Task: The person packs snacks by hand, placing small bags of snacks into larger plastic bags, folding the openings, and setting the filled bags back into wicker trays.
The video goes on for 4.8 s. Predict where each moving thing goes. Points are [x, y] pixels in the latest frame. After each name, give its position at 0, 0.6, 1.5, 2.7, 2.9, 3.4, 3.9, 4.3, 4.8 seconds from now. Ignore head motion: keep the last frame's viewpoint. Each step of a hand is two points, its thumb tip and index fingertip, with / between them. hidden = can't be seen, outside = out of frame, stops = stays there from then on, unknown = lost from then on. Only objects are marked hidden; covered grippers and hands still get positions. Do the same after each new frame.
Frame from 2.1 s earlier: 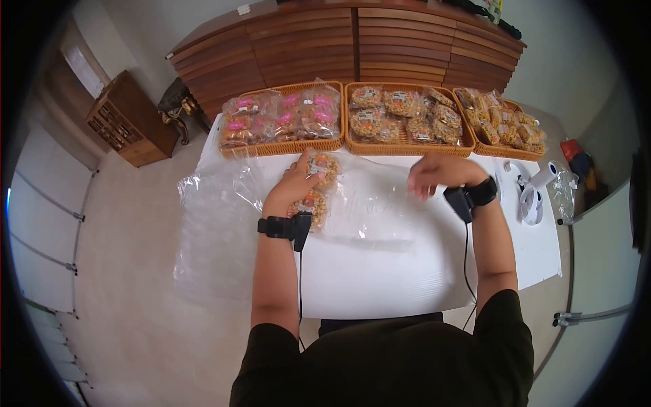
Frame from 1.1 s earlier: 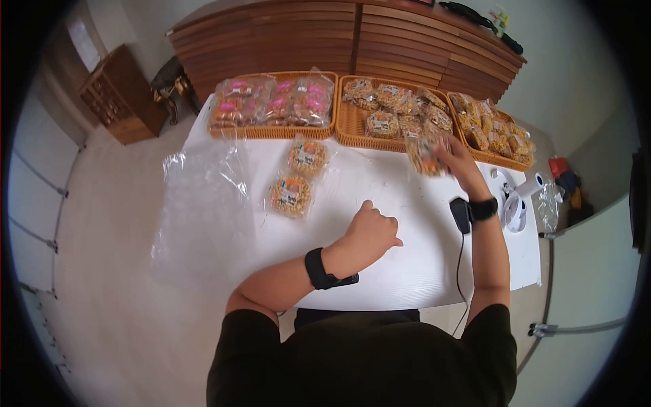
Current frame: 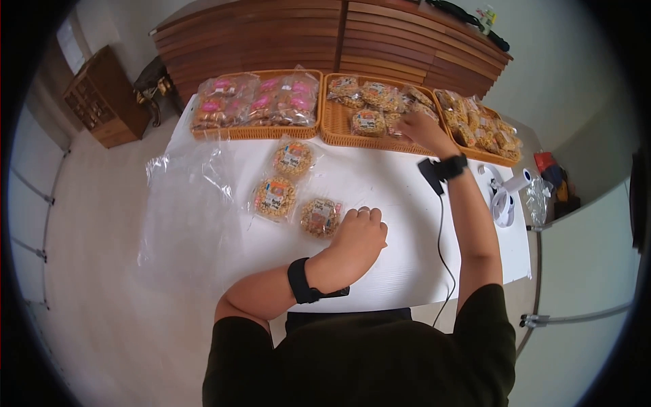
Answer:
large clear plastic bag: [325, 195] [327, 196] [323, 193] [336, 196] [336, 196] [336, 196] [317, 200] [311, 199] [326, 197]
round snack packet: [398, 124] [386, 108] [341, 180] [335, 181] stops
round snack packet: [367, 122] [367, 122] [367, 122] [411, 121] [391, 169] [424, 168] [384, 209] [330, 222] [316, 218]
left hand: [379, 247]/[372, 233] [374, 236]/[369, 226] [365, 228]/[377, 200] [387, 190]/[377, 159] [379, 165]/[366, 143] [395, 204]/[387, 166] [368, 226]/[367, 217] [374, 229]/[375, 219] [368, 230]/[374, 217]
right hand: [393, 124]/[403, 137] [382, 113]/[397, 104] [354, 187]/[357, 183] [434, 141]/[428, 118] [422, 176]/[409, 149] [429, 177]/[432, 162] [396, 202]/[392, 198] [356, 226]/[345, 210] [403, 194]/[407, 202]

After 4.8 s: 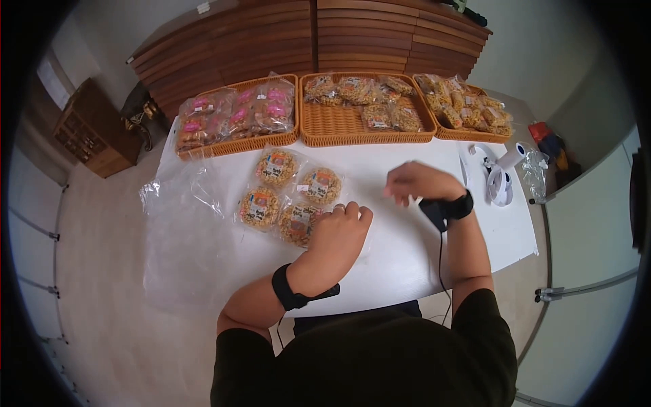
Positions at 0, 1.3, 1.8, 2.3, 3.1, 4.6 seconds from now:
large clear plastic bag: [307, 201] [313, 201] [302, 203] [299, 204] [316, 206] [328, 216]
round snack packet: [276, 167] [276, 167] [276, 167] [276, 167] [278, 168] [336, 171]
round snack packet: [259, 207] [259, 207] [259, 207] [259, 207] [259, 206] [296, 186]
round snack packet: [406, 119] [409, 171] [367, 198] [336, 188] [325, 183] [356, 215]
left hand: [355, 229]/[359, 215] [382, 217]/[376, 173] [354, 222]/[355, 202] [358, 223]/[361, 203] [324, 219]/[316, 200] [330, 267]/[348, 233]
right hand: [387, 187]/[394, 195] [418, 176]/[416, 149] [375, 201]/[376, 194] [358, 194]/[353, 192] [364, 216]/[358, 216] [393, 240]/[390, 240]

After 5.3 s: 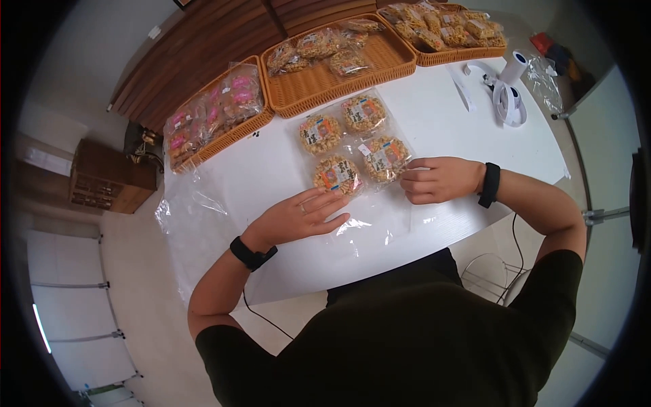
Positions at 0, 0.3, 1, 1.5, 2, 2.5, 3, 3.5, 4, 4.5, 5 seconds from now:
large clear plastic bag: [358, 163] [355, 161] [348, 145] [346, 144] [351, 143] [352, 142] [353, 134] [342, 139] [349, 141] [243, 120] [224, 130]
round snack packet: [364, 113] [365, 113] [363, 113] [361, 113] [363, 113] [366, 112] [368, 110] [361, 110] [364, 111] [236, 89] [212, 101]
round snack packet: [319, 133] [320, 133] [317, 130] [317, 130] [319, 129] [321, 128] [321, 125] [317, 126] [317, 126] [210, 135] [196, 149]
round snack packet: [337, 176] [336, 177] [329, 169] [329, 167] [331, 167] [331, 167] [332, 161] [331, 165] [332, 164] [247, 161] [233, 169]
round snack packet: [386, 159] [385, 159] [379, 154] [378, 154] [379, 155] [378, 156] [379, 156] [370, 152] [382, 151] [277, 114] [252, 124]
left hand: [320, 218]/[343, 215] [327, 222]/[332, 221] [310, 195]/[309, 199] [302, 177]/[307, 187] [300, 176]/[309, 180] [302, 174]/[298, 171] [370, 179]/[368, 146] [331, 166]/[301, 145] [317, 162]/[296, 148] [239, 168]/[248, 153] [219, 178]/[225, 165]
right hand: [421, 189]/[415, 191] [424, 191]/[423, 189] [410, 158]/[412, 165] [404, 141]/[407, 160] [402, 136]/[406, 158] [399, 137]/[408, 156] [418, 118]/[415, 102] [370, 154]/[381, 112] [389, 144]/[397, 110] [273, 52]/[278, 43] [276, 68]/[277, 53]

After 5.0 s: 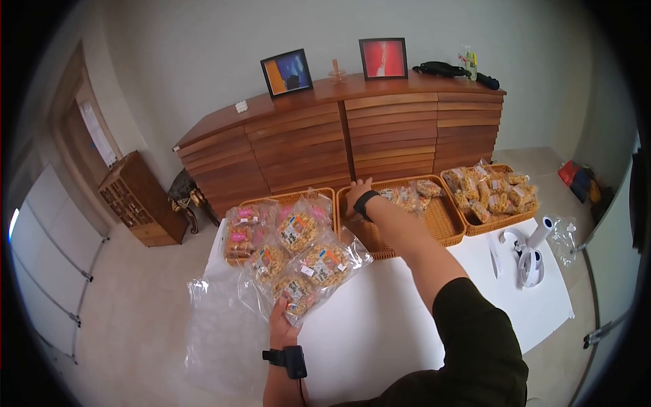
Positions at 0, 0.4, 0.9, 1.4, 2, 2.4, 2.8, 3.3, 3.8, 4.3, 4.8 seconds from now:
large clear plastic bag: [301, 260] [313, 263] [360, 220] [367, 213] stops
large clear plastic bag: hidden hidden hidden hidden hidden hidden [220, 341] [226, 335] [236, 327] [228, 327] [218, 324]
round snack packet: [298, 231] [314, 232] [376, 200] [383, 199] stops
round snack packet: [267, 263] [280, 257] [339, 201] [351, 195] [351, 200] stops
round snack packet: [295, 294] [302, 292] [343, 232] [354, 222] [352, 227] stops
round snack packet: [325, 265] [337, 267] [382, 229] [388, 223] stops
round snack packet: [428, 188] [434, 179] [436, 179] [436, 179] [436, 177] [434, 179] stops
left hand: [281, 297]/[288, 287] [289, 292]/[298, 282] [335, 224]/[339, 221] [352, 211]/[355, 212] [340, 213]/[331, 209] [338, 213]/[326, 202] [268, 291]/[260, 276] [249, 318]/[240, 313] [211, 317]/[192, 308] [206, 315]/[196, 313] [184, 308]/[183, 301]
right hand: [348, 210]/[351, 195] [400, 218]/[400, 205] [407, 221]/[407, 202] [411, 223]/[412, 203] [412, 222]/[413, 203] [413, 219]/[412, 197] [397, 284]/[384, 266] [370, 336]/[357, 319] [297, 332]/[290, 319] [257, 289]/[255, 273] [252, 289]/[258, 258]

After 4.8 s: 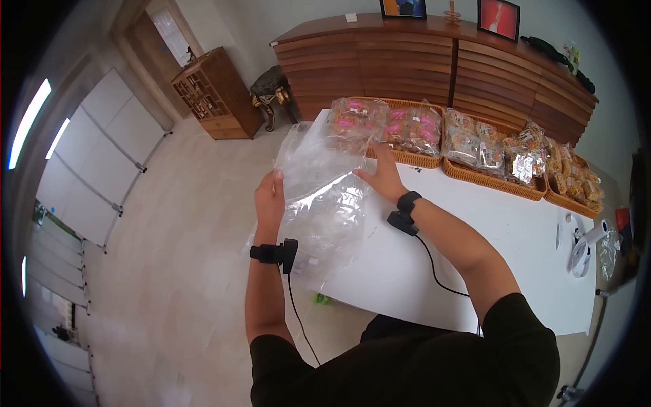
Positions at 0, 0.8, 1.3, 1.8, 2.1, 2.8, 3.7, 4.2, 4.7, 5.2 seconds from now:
large clear plastic bag: [320, 193] [446, 221] [465, 224] [456, 227] [450, 229] [463, 232] [469, 223] [450, 218] [465, 226] [473, 232]
round snack packet: [523, 166] [523, 166] [523, 166] [521, 164] [521, 167] [525, 227] [468, 237] [423, 250] stops
left hand: [280, 174]/[278, 169] [380, 183]/[348, 155] [475, 271]/[483, 227] [480, 259]/[479, 225] [488, 260]/[474, 241] [488, 248]/[482, 248] [510, 242]/[509, 238] [504, 239]/[502, 232] stops
right hand: [358, 172]/[372, 142] [499, 217]/[496, 220] [502, 224]/[504, 229] [520, 177]/[530, 150] [518, 181]/[522, 149] [533, 226]/[525, 222] [485, 246]/[480, 237] [453, 264]/[445, 259] [488, 245]/[480, 242] [523, 175]/[537, 168]

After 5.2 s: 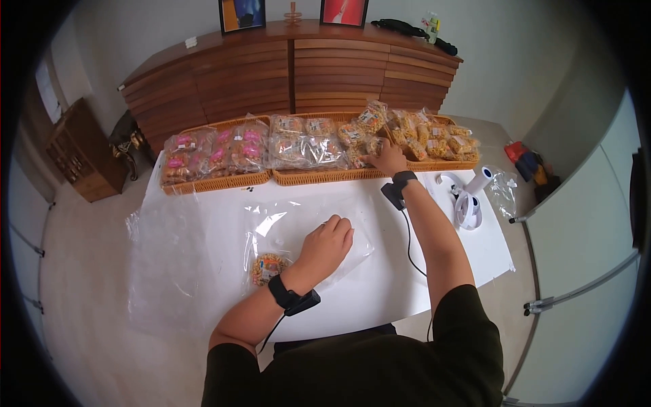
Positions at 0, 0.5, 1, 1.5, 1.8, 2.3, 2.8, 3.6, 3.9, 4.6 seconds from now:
large clear plastic bag: [303, 242] [298, 246] [306, 243] [286, 248] [280, 250] [292, 255] [306, 245] [302, 233] stops
round snack packet: [377, 149] [405, 176] [366, 233] [303, 242] [305, 253] [294, 238] [266, 231] [264, 215] stops
round snack packet: [352, 133] [352, 133] [352, 133] [352, 133] [352, 133] [352, 133] [352, 133] [354, 130] [373, 119] [402, 220]
left hand: [349, 233]/[346, 231] [344, 245]/[350, 238] [357, 242]/[353, 238] [359, 248]/[356, 242] [355, 247]/[350, 234] [245, 231]/[228, 213] [257, 221]/[241, 196] [297, 242]/[285, 210] [301, 236]/[294, 206] [350, 243]/[340, 234]
right hand: [369, 157]/[385, 144] [419, 188]/[411, 170] [383, 233]/[365, 223] [331, 237]/[322, 226] [323, 243]/[317, 237] [312, 223]/[311, 224] [319, 232]/[308, 228] [354, 142]/[348, 124] [375, 147]/[372, 128] [417, 214]/[412, 205]

